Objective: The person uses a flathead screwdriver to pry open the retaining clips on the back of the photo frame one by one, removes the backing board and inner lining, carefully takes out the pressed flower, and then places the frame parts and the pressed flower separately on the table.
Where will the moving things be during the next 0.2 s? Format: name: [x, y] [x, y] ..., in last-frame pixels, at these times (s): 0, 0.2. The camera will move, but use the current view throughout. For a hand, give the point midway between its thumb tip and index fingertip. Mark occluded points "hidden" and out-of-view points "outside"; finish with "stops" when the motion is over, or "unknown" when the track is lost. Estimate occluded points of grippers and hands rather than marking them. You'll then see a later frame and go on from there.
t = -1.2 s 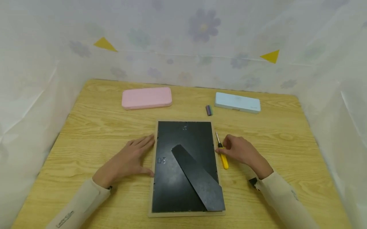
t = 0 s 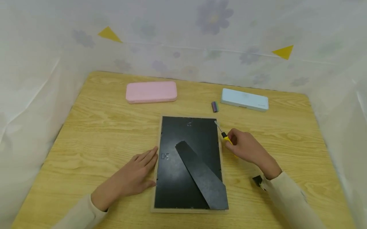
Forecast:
yellow-handled flathead screwdriver: [227, 138] [218, 134]
left hand: [159, 171] [159, 178]
right hand: [228, 142] [222, 137]

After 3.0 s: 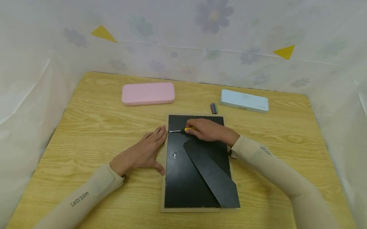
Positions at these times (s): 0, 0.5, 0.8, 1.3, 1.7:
yellow-handled flathead screwdriver: [186, 130] [183, 127] [177, 128] [172, 125] hidden
right hand: [188, 132] [183, 131] [180, 130] [171, 128] [167, 128]

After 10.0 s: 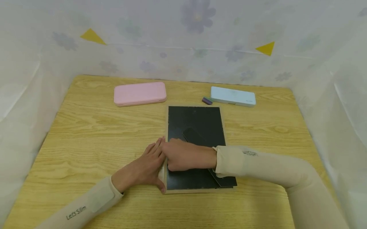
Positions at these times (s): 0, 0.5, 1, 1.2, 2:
left hand: [170, 167] [170, 168] [170, 172] [170, 172] [167, 160]
right hand: [168, 162] [165, 163] [157, 162] [156, 164] [179, 141]

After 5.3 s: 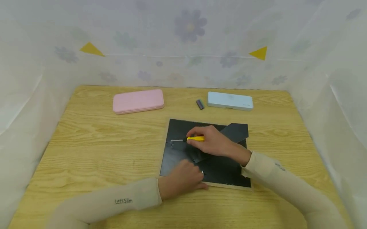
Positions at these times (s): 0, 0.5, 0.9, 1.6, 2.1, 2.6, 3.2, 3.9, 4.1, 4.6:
yellow-handled flathead screwdriver: [191, 139] [190, 143] [189, 142] [188, 143] [187, 145] [186, 143] [175, 144] hidden hidden hidden
left hand: [201, 186] [203, 182] [176, 163] [169, 156] [170, 156] unknown
right hand: [189, 141] [189, 145] [188, 145] [187, 146] [187, 146] [183, 148] [179, 143] [161, 145] [155, 148] [157, 148]

